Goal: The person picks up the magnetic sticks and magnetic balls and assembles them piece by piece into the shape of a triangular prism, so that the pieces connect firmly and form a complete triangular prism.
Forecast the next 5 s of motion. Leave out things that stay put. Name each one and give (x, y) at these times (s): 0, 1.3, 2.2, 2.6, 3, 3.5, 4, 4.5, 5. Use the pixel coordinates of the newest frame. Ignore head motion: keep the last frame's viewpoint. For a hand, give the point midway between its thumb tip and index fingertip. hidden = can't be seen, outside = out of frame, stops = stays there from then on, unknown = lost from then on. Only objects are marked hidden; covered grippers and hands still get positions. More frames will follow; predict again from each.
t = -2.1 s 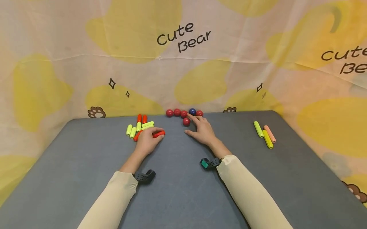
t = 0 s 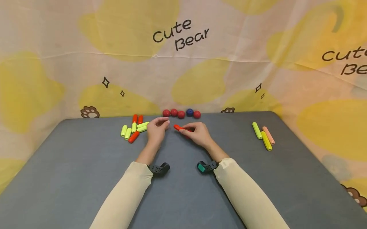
red magnetic stick: (178, 128) (180, 127) (179, 124) (183, 127) stops
red magnetic ball: (166, 113) (170, 113) (172, 120) (177, 124) (178, 122) (180, 119) (179, 120) stops
short lime magnetic stick: (142, 129) (142, 129) (142, 129) (142, 129) (144, 128) (146, 127) (158, 122) (170, 128) (172, 129)
left hand: (167, 119) (169, 111) (171, 119) (175, 122) (157, 121) (146, 127) (157, 122) (169, 126) (171, 127)
right hand: (178, 129) (179, 129) (180, 127) (178, 125) stops

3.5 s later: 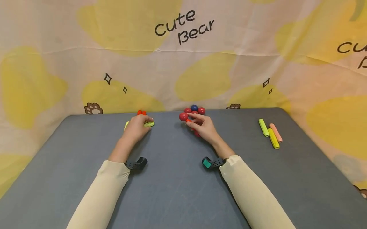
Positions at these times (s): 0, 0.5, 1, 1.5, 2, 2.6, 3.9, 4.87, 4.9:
red magnetic stick: (189, 121) (188, 121) (187, 122) (186, 122) (192, 133) (193, 126) (194, 128) (192, 133) (192, 133)
red magnetic stick: (139, 134) (139, 134) (139, 134) (139, 134) (139, 134) (153, 128) (150, 130) stops
red magnetic ball: (197, 134) (196, 134) (196, 134) (196, 135) (196, 141) (189, 137) (186, 137) (184, 143) (183, 143)
red magnetic ball: (183, 116) (182, 117) (182, 117) (181, 118) (186, 121) (198, 115) hidden hidden hidden
red magnetic ball: (188, 111) (188, 111) (188, 111) (188, 111) (188, 111) (188, 111) (187, 110) (182, 116) (181, 116)
short lime magnetic stick: (149, 124) (161, 119) (173, 125) (176, 127) (179, 127) (187, 114) (191, 115) (188, 119) (187, 119)
left hand: (149, 124) (160, 119) (172, 123) (174, 125) (176, 125) (154, 127) (189, 112) (180, 112) (179, 112)
right hand: (185, 119) (184, 119) (183, 119) (183, 120) (181, 120) (191, 114) (192, 114) (187, 119) (186, 119)

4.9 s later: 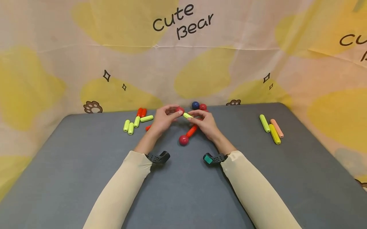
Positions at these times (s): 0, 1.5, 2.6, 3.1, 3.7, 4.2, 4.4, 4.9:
red magnetic stick: (192, 130) (184, 132) stops
red magnetic stick: (148, 128) (173, 121) (177, 123) stops
red magnetic ball: (183, 140) (172, 135) stops
red magnetic ball: (179, 111) (187, 108) (182, 114) (180, 118) stops
short lime magnetic stick: (188, 116) (190, 118) (187, 121) stops
short lime magnetic stick: (147, 118) (147, 118) (147, 118) (147, 118) (147, 118) (147, 118) (151, 121) (159, 118)
left hand: (179, 109) (174, 119) (176, 121) (173, 123) (171, 125) (150, 120) (150, 121) (160, 117)
right hand: (186, 116) (187, 112) (182, 117) (181, 127) (184, 129) stops

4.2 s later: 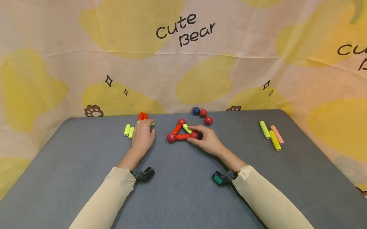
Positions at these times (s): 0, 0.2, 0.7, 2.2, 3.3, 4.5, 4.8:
red magnetic stick: (182, 137) (182, 137) (182, 137) (174, 137) (176, 134) stops
red magnetic stick: (177, 129) (177, 129) (177, 129) (184, 134) stops
red magnetic ball: (171, 137) (171, 137) (171, 137) (175, 129) (179, 126) stops
red magnetic ball: (194, 135) (194, 135) (194, 135) (172, 148) (172, 144) stops
red magnetic ball: (182, 122) (182, 122) (182, 122) (194, 137) stops
short lime magnetic stick: (187, 128) (187, 128) (187, 128) (183, 143) stops
short lime magnetic stick: (153, 123) (153, 126) (161, 123) (175, 121) (179, 119) stops
left hand: (151, 124) (151, 125) (161, 121) (165, 126) (138, 126) (139, 117) (150, 113)

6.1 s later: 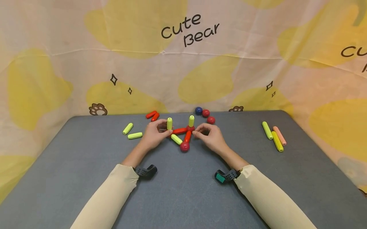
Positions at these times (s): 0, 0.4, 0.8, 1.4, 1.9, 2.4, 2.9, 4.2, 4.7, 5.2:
red magnetic stick: (180, 131) (182, 134) (182, 135) (187, 130) stops
red magnetic stick: (188, 137) (185, 143) (181, 146) (183, 139) (184, 138) stops
red magnetic ball: (191, 128) (194, 136) (193, 139) (196, 136) stops
red magnetic ball: (170, 132) (172, 132) (173, 131) (180, 125) (183, 123) stops
red magnetic ball: (185, 146) (177, 151) (172, 151) (173, 142) stops
red magnetic ball: (211, 120) (211, 120) (211, 120) (211, 120) (211, 120) (211, 120) (211, 120) (188, 99) (185, 107) (185, 107)
short lime magnetic stick: (177, 139) (174, 140) (172, 139) (177, 132) (179, 130) stops
short lime magnetic stick: (192, 121) (194, 128) (193, 132) (196, 129) stops
short lime magnetic stick: (170, 124) (171, 124) (173, 122) (180, 116) (183, 115) stops
short lime magnetic stick: (135, 135) (135, 135) (135, 135) (135, 136) (159, 128) (173, 129) stops
left hand: (170, 127) (171, 127) (166, 125) (139, 130) (159, 128) (172, 128) (176, 132) stops
right hand: (190, 133) (187, 135) (185, 140) (187, 135) (188, 134) (188, 134) (191, 131) (184, 99) (188, 100) (200, 112)

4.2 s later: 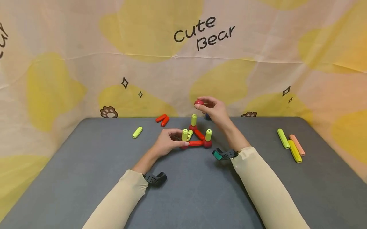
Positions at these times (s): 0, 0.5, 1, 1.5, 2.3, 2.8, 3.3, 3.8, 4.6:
red magnetic ball: (199, 104) (196, 112) stops
red magnetic ball: hidden hidden (217, 117) (218, 111) (210, 126) stops
blue magnetic ball: (208, 116) (208, 116) (208, 116) (208, 116) (208, 116) (209, 118) (209, 106) (188, 118) (185, 127)
right hand: (195, 103) (199, 105) (211, 117) (214, 111) (208, 108) (206, 119) (206, 105) (184, 119) (181, 126)

